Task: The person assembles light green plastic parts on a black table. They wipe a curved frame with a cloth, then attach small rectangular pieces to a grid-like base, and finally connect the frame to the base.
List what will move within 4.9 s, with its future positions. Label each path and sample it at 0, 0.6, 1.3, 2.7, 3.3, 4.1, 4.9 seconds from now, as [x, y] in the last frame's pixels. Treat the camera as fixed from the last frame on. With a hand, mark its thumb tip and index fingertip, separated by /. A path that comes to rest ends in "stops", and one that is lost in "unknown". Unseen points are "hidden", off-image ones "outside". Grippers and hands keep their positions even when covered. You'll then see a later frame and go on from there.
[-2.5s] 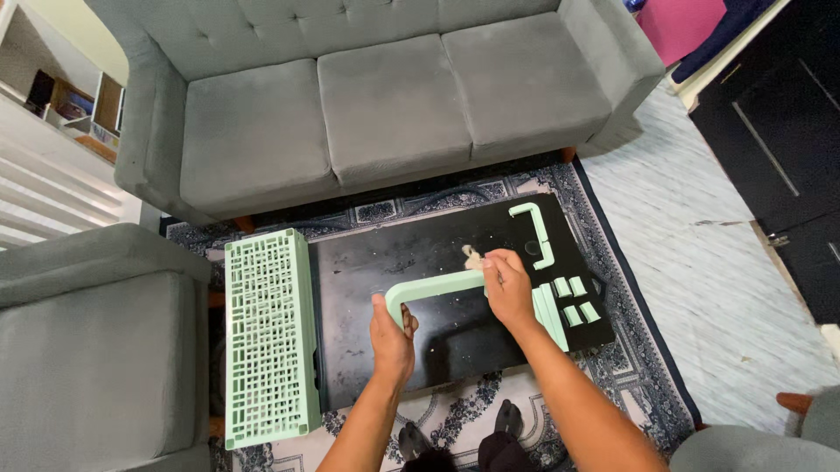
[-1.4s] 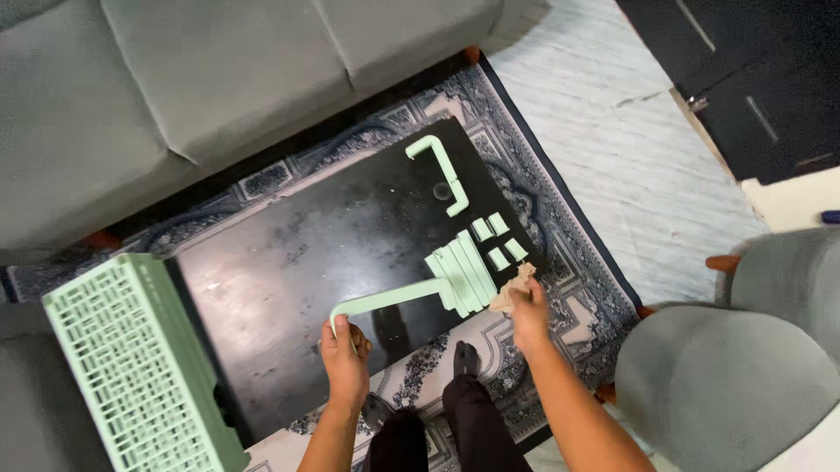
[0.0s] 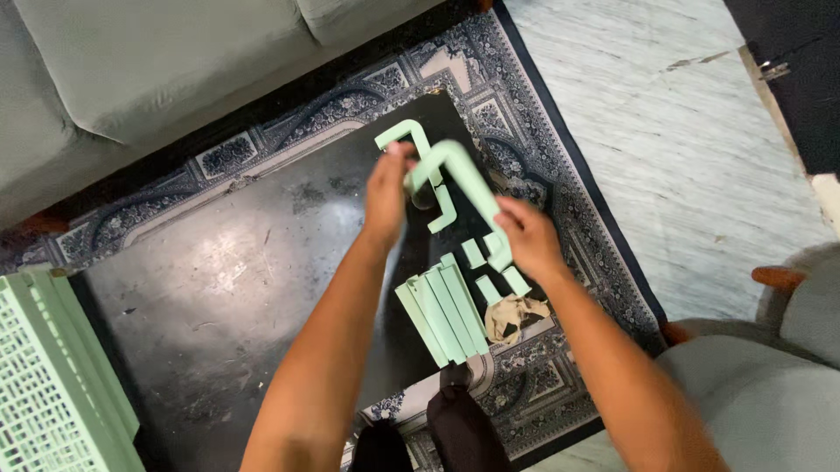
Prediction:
light green curved handle frame: [472, 186] [458, 144] [450, 145] [388, 226] stops
stack of green grid shelves: [52, 380] [52, 380] [52, 380] [105, 376] [103, 383] outside outside
left hand: [394, 156]/[410, 159] [433, 202]/[426, 188] [422, 206]/[416, 191] outside outside [51, 463]/[60, 438] outside
right hand: [496, 215]/[495, 196] [472, 168]/[473, 155] [473, 166]/[475, 158] [121, 426]/[138, 382] [118, 421]/[135, 391] outside outside

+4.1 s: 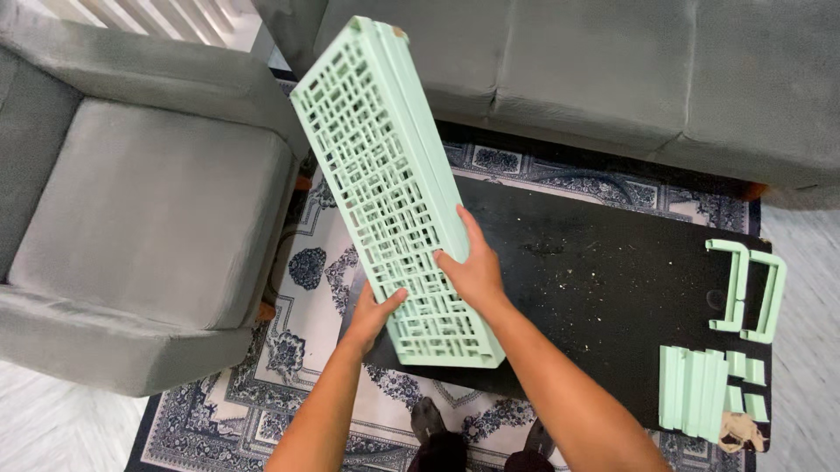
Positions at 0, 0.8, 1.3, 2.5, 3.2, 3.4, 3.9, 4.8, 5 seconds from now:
green grid shelf with notched rim: hidden [474, 222] [438, 272] [402, 260] [404, 245] [405, 246] [408, 244] [402, 242] [398, 242]
stack of green grid shelves: [394, 203] [434, 218] [421, 277] [383, 270] [388, 262] [390, 264] [394, 261] [382, 260] [375, 259]
left hand: [405, 291]/[393, 276] [473, 237]/[426, 216] [404, 286]/[397, 253] [335, 311]/[327, 292] [371, 375]/[365, 361] [370, 375]/[362, 359] [374, 376]/[368, 361] [351, 368]/[327, 360] [332, 361]/[308, 344]
right hand: [439, 256]/[461, 207] [451, 297]/[479, 247] [490, 279]/[519, 246] [430, 314]/[426, 298] [393, 394]/[391, 372] [396, 395]/[393, 373] [401, 393]/[405, 369] [367, 386]/[373, 370] [323, 373]/[329, 352]

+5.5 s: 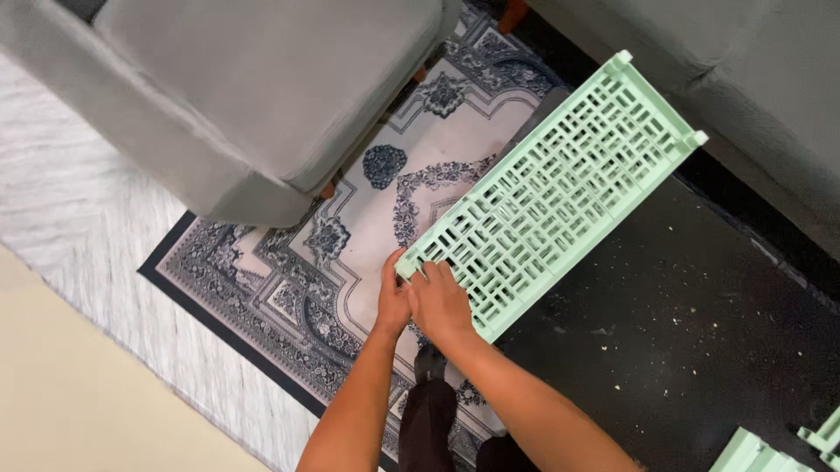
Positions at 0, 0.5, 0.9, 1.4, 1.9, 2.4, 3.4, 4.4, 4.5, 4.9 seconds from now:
green grid shelf with notched rim: [550, 199] [547, 214] [549, 210] [570, 211] [550, 223] [540, 228] [542, 238] [535, 245] [533, 245] [541, 245]
stack of green grid shelves: [547, 203] [541, 217] [544, 213] [570, 214] [548, 226] [541, 231] [543, 242] [536, 249] [534, 249] [521, 248]
left hand: [418, 277]/[403, 248] [423, 279]/[421, 253] [402, 255]/[390, 230] [391, 259]/[381, 260] [560, 329]/[563, 291] [567, 333]/[579, 299] [586, 358]/[593, 311] [580, 362]/[584, 323] stops
right hand: [410, 291]/[418, 283] [512, 255]/[522, 233] [602, 264]/[609, 252] [582, 275]/[590, 269] [549, 295]/[551, 289] [650, 349]/[661, 334] [650, 351]/[654, 339] [660, 368]/[646, 340] [647, 360]/[650, 342] [687, 245]/[686, 235]

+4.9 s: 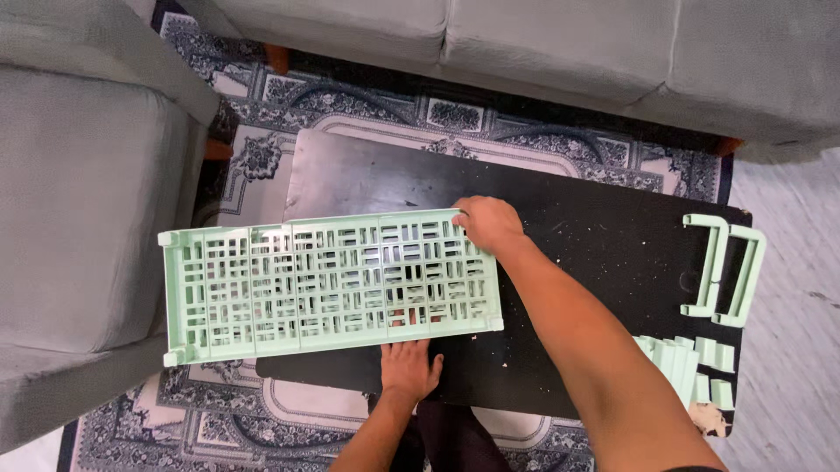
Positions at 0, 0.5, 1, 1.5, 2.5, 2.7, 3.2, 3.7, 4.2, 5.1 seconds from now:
green grid shelf with notched rim: [332, 285] [329, 286] [400, 201] [520, 174] [485, 261] [494, 257] [548, 271] [549, 263] [529, 254] [566, 270]
stack of green grid shelves: [332, 288] [345, 284] [350, 269] [316, 278] [304, 255] [295, 251] stops
left hand: [439, 357]/[426, 316] [439, 358]/[428, 316] [358, 333]/[359, 316] [352, 319]/[374, 284] [380, 280]/[372, 256] [435, 283]/[430, 266] [566, 249]/[515, 216] [525, 294]/[492, 256] [485, 289]/[471, 273] [425, 232]/[403, 199]
right hand: [455, 215]/[455, 203] [464, 213]/[463, 209] [553, 238]/[555, 232] [568, 298]/[564, 299] [538, 369]/[538, 368] [564, 374]/[563, 371] [675, 402]/[696, 391] [668, 356]/[682, 334] [639, 354]/[655, 329] [737, 272]/[752, 249]

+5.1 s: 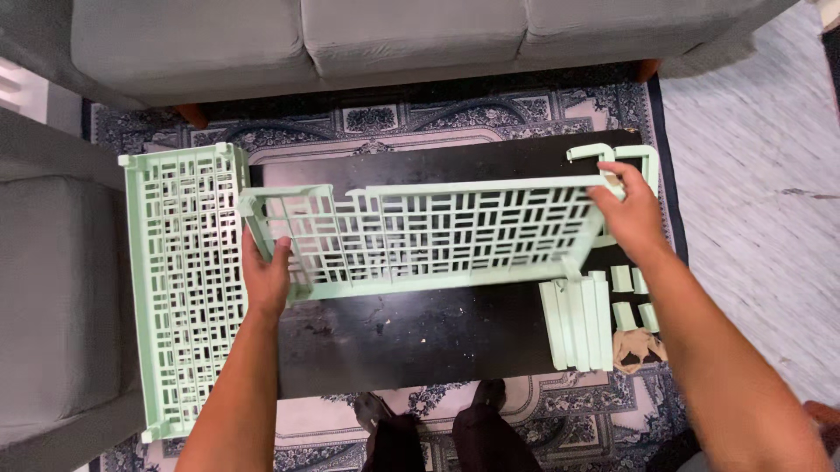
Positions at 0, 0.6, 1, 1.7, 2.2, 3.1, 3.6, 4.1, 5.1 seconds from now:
small green rectangular connector: [650, 317] [650, 317] [650, 317] [650, 317] [650, 317] [666, 306] [614, 275] [585, 258] [562, 263]
left hand: [287, 240]/[260, 216] [306, 237]/[278, 214] [319, 235]/[285, 211] [402, 284]/[382, 255] [539, 307]/[536, 272] [648, 329]/[674, 294] [566, 287]/[568, 256] [541, 281]/[546, 259] [550, 272]/[552, 250]
right hand: [590, 188]/[598, 160] [547, 192]/[574, 160] [525, 203]/[557, 170] [458, 285]/[467, 245] [598, 300]/[600, 293] [669, 315]/[674, 298] [615, 285]/[620, 262] [585, 267]/[581, 246] [570, 216]/[564, 214]

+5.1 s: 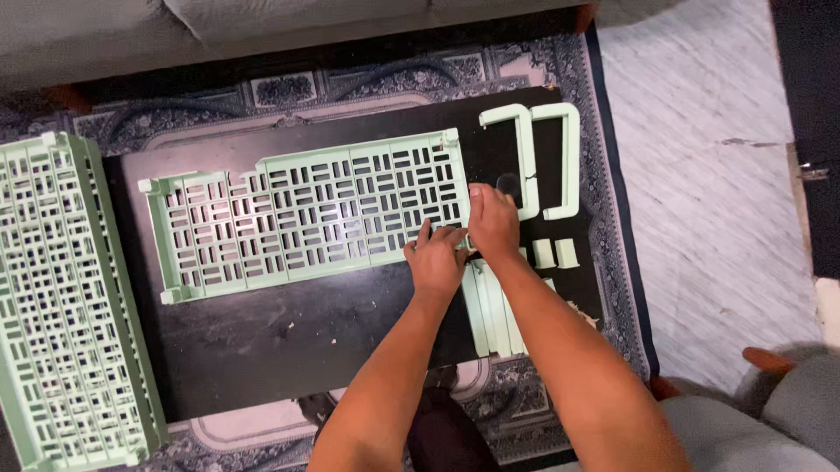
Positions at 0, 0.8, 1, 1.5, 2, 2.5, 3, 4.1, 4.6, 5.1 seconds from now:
small green rectangular connector: [543, 253] [543, 253] [543, 253] [543, 253] [546, 216] [483, 150] [460, 132] [454, 132] [453, 119] [453, 119]
left hand: [463, 250]/[464, 226] [459, 249]/[458, 231] [461, 255]/[458, 223] [459, 261]/[456, 218] [442, 248]/[449, 220] [444, 182]/[446, 138] [432, 198]/[441, 145] [451, 143]/[451, 126] [458, 143]/[442, 94] [543, 244]/[551, 224]
right hand: [475, 187]/[472, 185] [471, 187]/[471, 198] [499, 209]/[499, 208] [544, 263]/[552, 252] [548, 235]/[558, 218] [482, 155]/[493, 138] [454, 129]/[466, 118] [461, 125]/[461, 125] [479, 137]/[479, 132] [555, 246]/[566, 236]

